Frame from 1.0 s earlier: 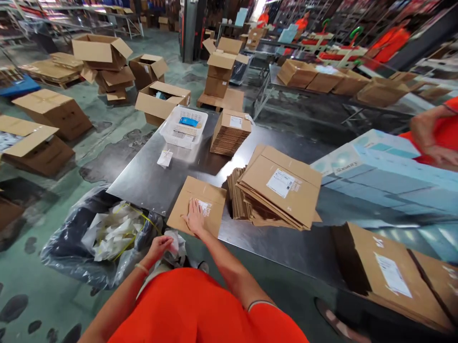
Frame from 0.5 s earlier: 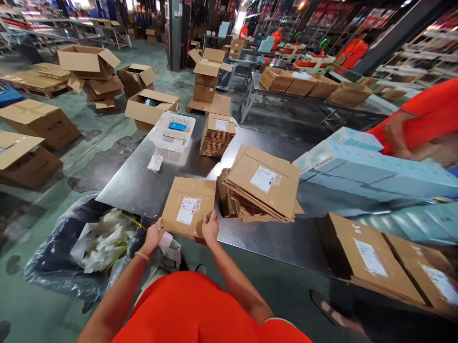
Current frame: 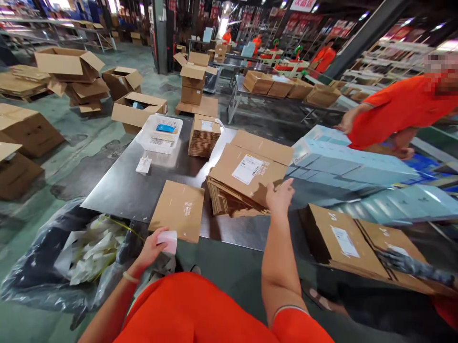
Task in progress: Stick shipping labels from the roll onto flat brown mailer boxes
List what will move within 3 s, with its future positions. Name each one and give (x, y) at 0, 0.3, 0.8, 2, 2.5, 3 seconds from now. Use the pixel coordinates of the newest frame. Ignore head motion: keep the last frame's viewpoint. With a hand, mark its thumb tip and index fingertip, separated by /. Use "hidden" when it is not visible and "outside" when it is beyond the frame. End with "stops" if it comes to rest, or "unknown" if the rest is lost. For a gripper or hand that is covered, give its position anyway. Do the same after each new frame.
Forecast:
flat brown mailer box: (178, 210) (178, 210) (178, 210) (178, 210) (178, 206) (254, 163)
strip of shipping labels: (167, 244) (163, 242) (161, 248) (141, 249) (159, 252) (164, 241)
white shipping label: hidden hidden (153, 230) (176, 213) (177, 209) (248, 164)
left hand: (170, 244)/(170, 230) (161, 227)/(159, 223) (165, 239)/(162, 231) (138, 253)/(137, 251) (153, 238)/(153, 226) (168, 244)/(168, 229)
right hand: (265, 180)/(280, 173) (169, 248)/(172, 245) (164, 234)/(164, 228) (175, 213)/(180, 203) (194, 216)/(200, 209) (270, 175)/(288, 168)

